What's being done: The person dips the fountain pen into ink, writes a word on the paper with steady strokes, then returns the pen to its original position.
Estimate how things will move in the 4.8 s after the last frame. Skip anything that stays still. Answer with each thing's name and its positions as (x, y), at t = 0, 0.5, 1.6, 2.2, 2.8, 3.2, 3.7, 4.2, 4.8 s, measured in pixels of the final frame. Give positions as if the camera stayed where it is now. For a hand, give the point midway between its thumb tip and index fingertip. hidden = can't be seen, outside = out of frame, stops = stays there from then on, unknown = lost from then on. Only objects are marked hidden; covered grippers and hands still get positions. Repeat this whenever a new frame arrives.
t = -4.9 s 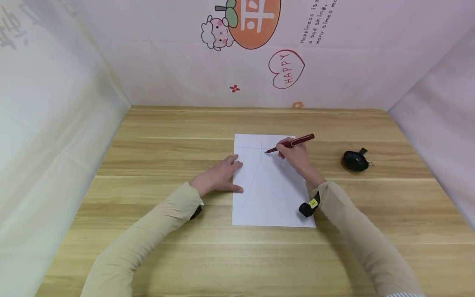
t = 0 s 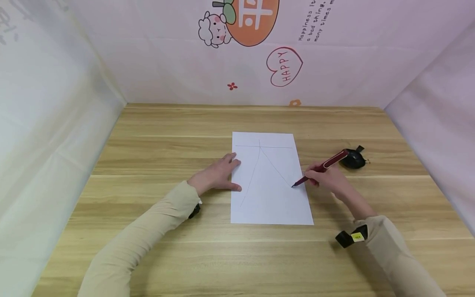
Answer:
dark red fountain pen: (321, 168) (323, 169) (327, 174) (330, 177) (332, 179) (333, 179) (347, 169) (332, 175) (357, 164)
right hand: (310, 174) (312, 176) (317, 181) (320, 184) (322, 186) (324, 183) (329, 167) (334, 162) (351, 154)

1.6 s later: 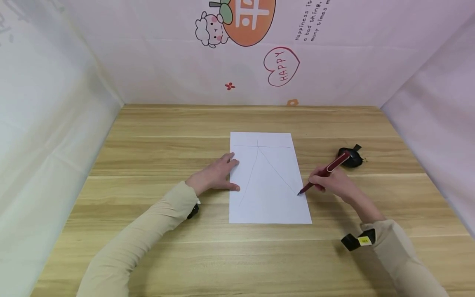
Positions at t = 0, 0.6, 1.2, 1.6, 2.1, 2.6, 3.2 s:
dark red fountain pen: (324, 173) (327, 176) (330, 177) (331, 177) (345, 168) (330, 174) (354, 163)
right hand: (314, 180) (317, 183) (320, 185) (322, 182) (326, 166) (331, 161) (349, 153)

